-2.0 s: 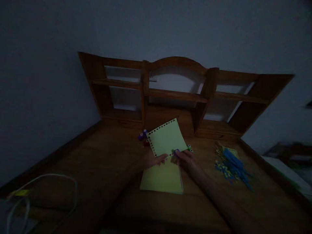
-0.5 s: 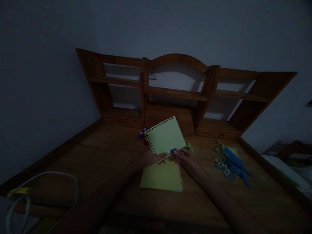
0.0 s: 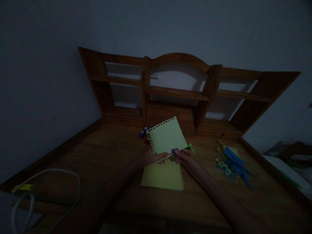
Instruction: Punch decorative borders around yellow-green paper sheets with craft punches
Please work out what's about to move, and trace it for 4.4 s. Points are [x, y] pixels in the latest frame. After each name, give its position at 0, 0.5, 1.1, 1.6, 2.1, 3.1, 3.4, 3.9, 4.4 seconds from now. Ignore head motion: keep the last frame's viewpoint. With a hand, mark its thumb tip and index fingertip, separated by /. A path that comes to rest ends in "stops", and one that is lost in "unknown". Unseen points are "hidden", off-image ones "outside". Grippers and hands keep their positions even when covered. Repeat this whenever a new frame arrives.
yellow-green sheet with punched border: [167, 136] [168, 139] [165, 133] [161, 131] [152, 124] [151, 126] [151, 126] [151, 125] [157, 125]
purple craft punch: [175, 152] [176, 153] [175, 153] [176, 151] [181, 150] [185, 150] stops
left hand: [169, 154]/[166, 155] [169, 156]/[168, 154] [168, 151]/[166, 155] [166, 146]/[163, 153] [158, 137]/[159, 143] [157, 137]/[159, 142] [158, 137]/[159, 143] [158, 138]/[159, 142] [159, 140]/[158, 144]
right hand: [177, 152]/[177, 155] [177, 153]/[179, 157] [175, 155]/[174, 154] [176, 153]/[174, 150] [184, 147]/[177, 147] [187, 144]/[183, 144] stops

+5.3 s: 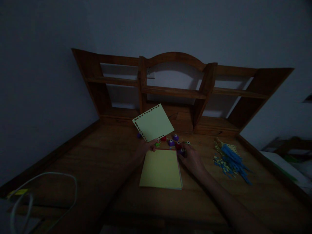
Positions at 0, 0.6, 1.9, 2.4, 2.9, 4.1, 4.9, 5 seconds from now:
yellow-green sheet with punched border: [154, 123] [159, 126] [170, 139] [162, 159] [171, 145] [175, 136] stops
left hand: [157, 140]/[157, 143] [161, 143]/[159, 147] [162, 145]/[160, 146] unknown
right hand: [181, 155]/[178, 145] [183, 146]/[182, 142] [179, 150]/[178, 151] [180, 154]/[176, 150] [180, 151]/[180, 156] stops

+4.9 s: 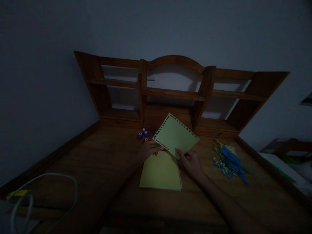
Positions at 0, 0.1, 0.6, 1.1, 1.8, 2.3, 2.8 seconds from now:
yellow-green sheet with punched border: [175, 136] [176, 136] [176, 136] [176, 136] [175, 135] [168, 139] [145, 125]
left hand: [163, 148]/[163, 147] [163, 147]/[163, 148] [163, 146]/[161, 150] [163, 146]/[161, 149] [162, 146]/[160, 151] [166, 151]/[163, 160] [150, 136]/[153, 142]
right hand: [178, 151]/[179, 156] [178, 151]/[179, 156] [178, 151]/[179, 156] [178, 151]/[179, 156] [179, 150]/[181, 157] [178, 151]/[179, 158] [182, 148]/[179, 146]

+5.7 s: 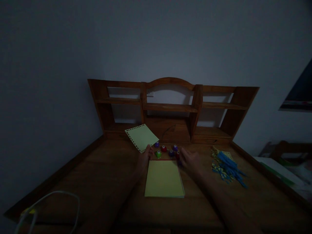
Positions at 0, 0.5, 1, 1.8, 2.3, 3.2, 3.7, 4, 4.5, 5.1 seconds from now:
right hand: [181, 154]/[179, 150] [175, 159]/[171, 156] stops

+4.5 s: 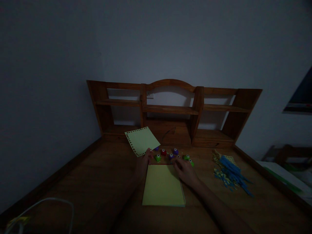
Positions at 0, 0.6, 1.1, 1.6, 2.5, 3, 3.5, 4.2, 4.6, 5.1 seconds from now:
yellow-green sheet with punched border: [142, 141] [147, 141] [148, 140] [152, 140] [150, 140] [139, 139] [146, 143] [147, 147] [152, 146] [147, 143]
red craft punch: [164, 153] [164, 153] [164, 153] [164, 153] [164, 153] [164, 153] [164, 152] [164, 152] [170, 158] [170, 160]
left hand: [149, 149]/[151, 160] [152, 151]/[155, 158] [152, 150]/[156, 156] [153, 150]/[158, 156] [152, 150]/[156, 157] [146, 146]/[148, 153] [150, 149]/[151, 151] [151, 148]/[154, 153] [156, 153]/[157, 165] [157, 151]/[158, 157]
right hand: [175, 163]/[171, 162] [175, 163]/[171, 162] [175, 163]/[171, 162] [175, 163]/[171, 162] [176, 162]/[172, 161] [176, 152]/[175, 152] unknown

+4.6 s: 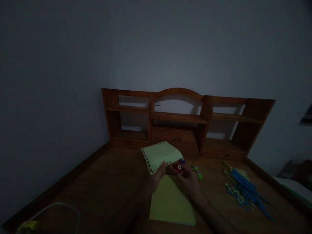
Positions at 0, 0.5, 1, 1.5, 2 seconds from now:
yellow-green sheet with punched border: [160, 155] [155, 151] [161, 159] [168, 160] [166, 152]
red craft punch: [178, 168] [178, 170] [175, 172] [183, 177] [183, 173]
left hand: [164, 162]/[165, 174] [165, 160]/[165, 165] [167, 162]/[168, 172] [166, 163]/[167, 179] [166, 160]/[164, 176]
right hand: [176, 170]/[176, 164] [174, 173]/[174, 165] [178, 168]/[174, 168] [180, 167]/[181, 169] [183, 166]/[180, 170]

